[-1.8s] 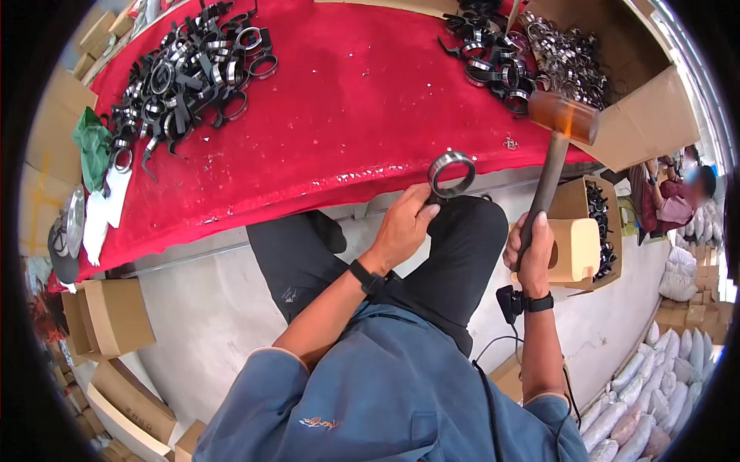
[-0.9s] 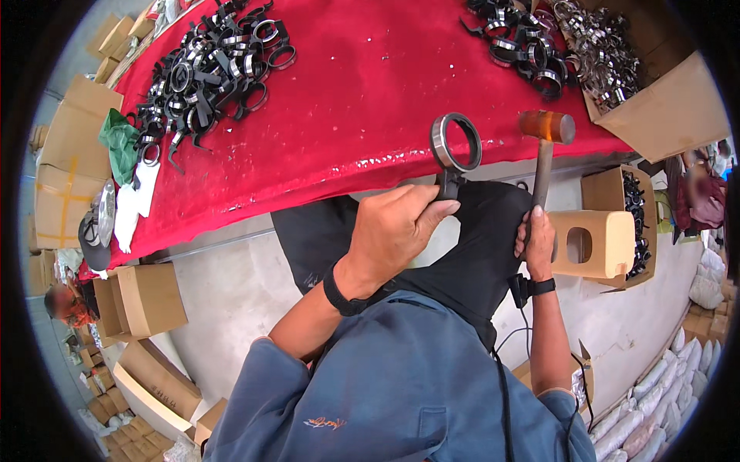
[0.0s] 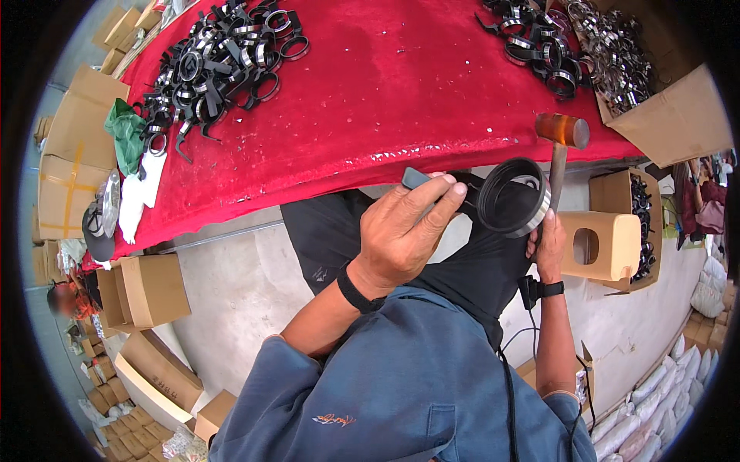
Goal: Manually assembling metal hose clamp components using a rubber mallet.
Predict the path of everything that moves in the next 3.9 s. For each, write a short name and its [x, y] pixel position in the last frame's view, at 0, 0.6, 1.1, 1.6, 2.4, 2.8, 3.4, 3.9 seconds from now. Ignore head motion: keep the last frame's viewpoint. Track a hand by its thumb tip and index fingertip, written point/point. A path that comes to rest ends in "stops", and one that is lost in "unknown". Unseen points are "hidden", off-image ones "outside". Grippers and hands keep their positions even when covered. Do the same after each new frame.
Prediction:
rubber mallet with amber head: [558, 162] [548, 154] [545, 154] [549, 144] [528, 130] [524, 107] [547, 162] [550, 159]
black clamp with steel ring: [509, 198] [510, 188] [523, 207] [536, 210] [470, 178] [404, 107] [304, 2] hidden
black clamp with steel ring: hidden hidden hidden hidden hidden [508, 31] [508, 31] [492, 23]
left hand: [446, 205]/[464, 184] [460, 220]/[476, 198] [475, 251]/[502, 228] [468, 248]/[470, 235] [468, 225]/[472, 216] [396, 152]/[392, 144] outside [472, 32]/[466, 27]
right hand: [551, 209]/[537, 224] [551, 212]/[521, 211] [543, 207]/[509, 201] [535, 198]/[516, 188] [503, 164]/[492, 182] [489, 168]/[494, 173] [509, 208]/[516, 211] [512, 205]/[518, 208]

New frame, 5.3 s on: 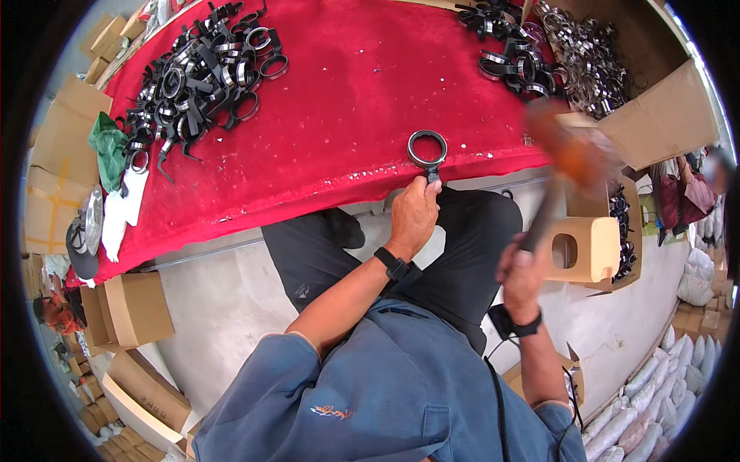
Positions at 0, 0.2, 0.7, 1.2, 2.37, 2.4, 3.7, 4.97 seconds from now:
rubber mallet with amber head: [555, 185] [498, 175] [500, 44] [532, 111] [511, 164] [509, 163] [526, 172] [599, 172]
black clamp with steel ring: [428, 151] [426, 152] [424, 152] [429, 157] [182, 57] [184, 52] hidden hidden
black clamp with steel ring: hidden hidden hidden hidden hidden hidden [505, 33] [430, 150]
left hand: [436, 182]/[429, 192] [436, 182]/[431, 191] [434, 184]/[424, 193] [433, 189]/[424, 199] [195, 51]/[198, 56] [190, 50]/[192, 53] [497, 39]/[485, 34] [438, 183]/[438, 190]
right hand: [524, 248]/[512, 241] [496, 235]/[487, 244] [545, 132]/[543, 150] [541, 165]/[526, 188] [510, 213]/[499, 226] [508, 212]/[497, 226] [511, 217]/[499, 228] [542, 235]/[530, 236]

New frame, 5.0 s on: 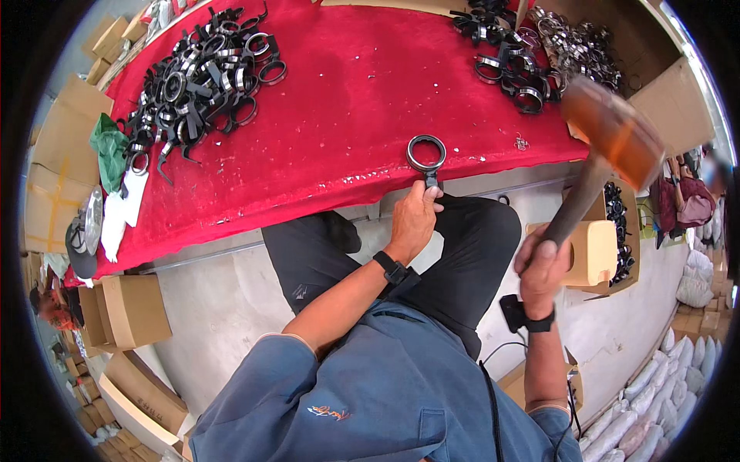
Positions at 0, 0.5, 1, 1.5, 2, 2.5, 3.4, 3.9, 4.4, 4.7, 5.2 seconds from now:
rubber mallet with amber head: [593, 176] [500, 161] [480, 139] [513, 168] [509, 172] [512, 172] [527, 184] [509, 173] [512, 176] [528, 175] [485, 195]
black clamp with steel ring: [427, 155] [435, 155] [440, 164] [429, 167] [225, 63] hidden hidden hidden hidden hidden hidden
black clamp with steel ring: hidden hidden hidden hidden hidden hidden [425, 94] [441, 84] [377, 69] [363, 115] [387, 169]
left hand: [435, 187]/[434, 194] [440, 187]/[436, 195] [437, 192]/[432, 199] [426, 205]/[436, 196] [228, 95]/[238, 100] [350, 85]/[342, 73] [413, 102]/[410, 96] [449, 90]/[440, 74] [364, 56]/[356, 70] [356, 124]/[356, 137] [392, 200]/[399, 202]
right hand: [536, 238]/[524, 239] [503, 231]/[512, 229] [511, 185]/[515, 207] [512, 216]/[503, 232] [508, 220]/[502, 235] [507, 220]/[497, 235] [515, 226]/[500, 237] [501, 218]/[491, 233] [502, 221]/[490, 237] [512, 222]/[504, 236] [478, 249]/[470, 253]

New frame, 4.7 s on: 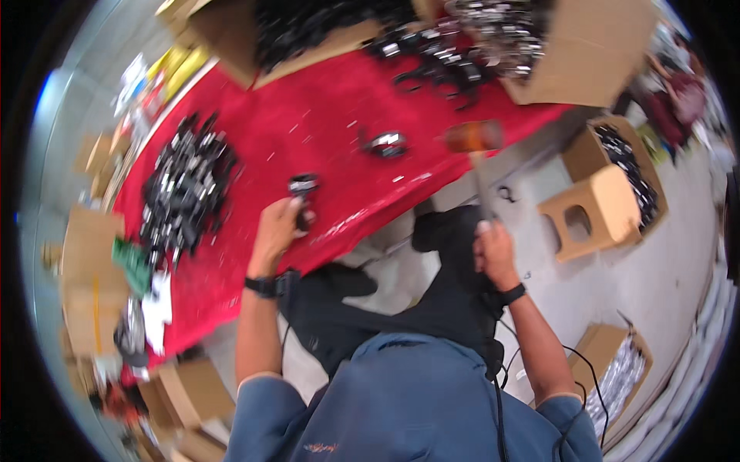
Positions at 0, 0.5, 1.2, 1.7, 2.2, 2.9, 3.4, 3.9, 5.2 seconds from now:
rubber mallet with amber head: [479, 169] [434, 211] [422, 221] [362, 217] [379, 164] [464, 189] [482, 184] [476, 190] [449, 144]
black clamp with steel ring: [303, 187] [343, 224] [352, 210] [361, 211] [361, 212] [151, 198] hidden hidden hidden
black clamp with steel ring: [387, 144] [387, 144] [387, 144] [387, 144] [387, 144] [387, 144] [387, 144] [353, 165] [367, 199]
left hand: [299, 198]/[307, 207] [356, 249]/[366, 248] [365, 233]/[372, 240] [371, 234]/[374, 243] [373, 240]/[372, 248] [151, 193]/[153, 198] [335, 156]/[347, 136] [356, 195]/[354, 197] [384, 226]/[388, 233]
right hand: [480, 223]/[480, 238] [444, 266]/[445, 270] [435, 271]/[448, 259] [406, 248]/[430, 235] [421, 203]/[441, 219] [477, 234]/[478, 249] [484, 234]/[478, 250] [479, 239]/[478, 256] [444, 250]/[459, 243]

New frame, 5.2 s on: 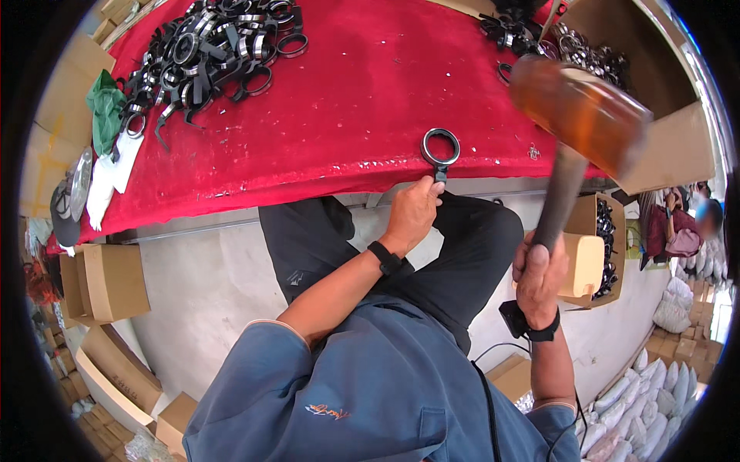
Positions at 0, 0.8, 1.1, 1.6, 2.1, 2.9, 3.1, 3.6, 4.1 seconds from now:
rubber mallet with amber head: [570, 162] [557, 115] [575, 138] [511, 115] [530, 173] [521, 189] [524, 189] [525, 188] hidden
black clamp with steel ring: [506, 73] [506, 73] [506, 73] [506, 73] [506, 73] [506, 73] [506, 73] [496, 78] [452, 118]
left hand: [440, 184]/[436, 192] [434, 188]/[425, 195] [430, 191]/[419, 198] [428, 191]/[418, 200] [427, 198]/[430, 174] [325, 33]/[317, 26] [413, 62]/[409, 51] [486, 88]/[484, 78] [441, 98]/[448, 95]
right hand: [526, 239]/[521, 238] [561, 177]/[548, 203] [575, 208]/[554, 226] [530, 185]/[526, 211] [529, 227]/[511, 240] [515, 235]/[500, 247] [516, 234]/[497, 242] [515, 233]/[495, 243] unknown

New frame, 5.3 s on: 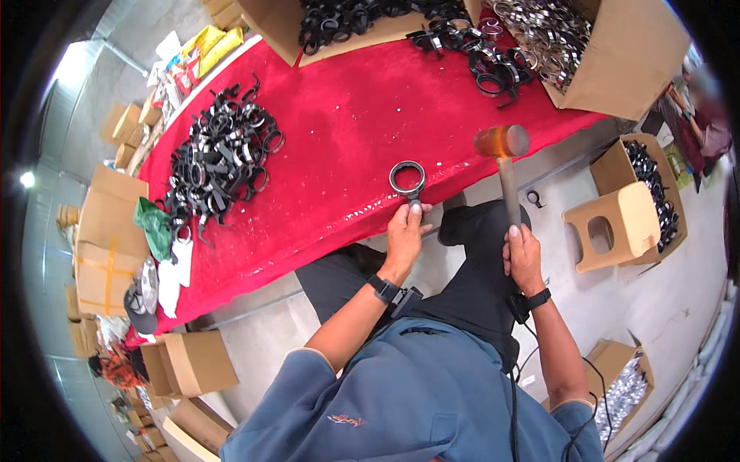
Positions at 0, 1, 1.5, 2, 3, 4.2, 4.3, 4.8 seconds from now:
rubber mallet with amber head: [506, 174] [528, 94] outside [495, 89] [517, 118] [524, 167] [535, 170] [534, 174]
black clamp with steel ring: [407, 180] [419, 174] [427, 175] [428, 178] [427, 182] hidden hidden hidden
black clamp with steel ring: [490, 84] [490, 84] [490, 84] [490, 84] [490, 84] [490, 84] [490, 84] [462, 100]
left hand: [415, 203]/[425, 205] [432, 201]/[438, 207] [435, 202]/[437, 209] [432, 206]/[433, 214] [419, 215]/[415, 202] [379, 121]/[373, 117] [428, 114]/[423, 105] [461, 114]/[459, 111]
right hand: [513, 226]/[508, 243] [521, 204]/[517, 219] [550, 120]/[534, 159] [521, 166]/[517, 199] [524, 190]/[508, 208] [520, 216]/[506, 230] [527, 219]/[510, 231] [527, 221]/[509, 233]

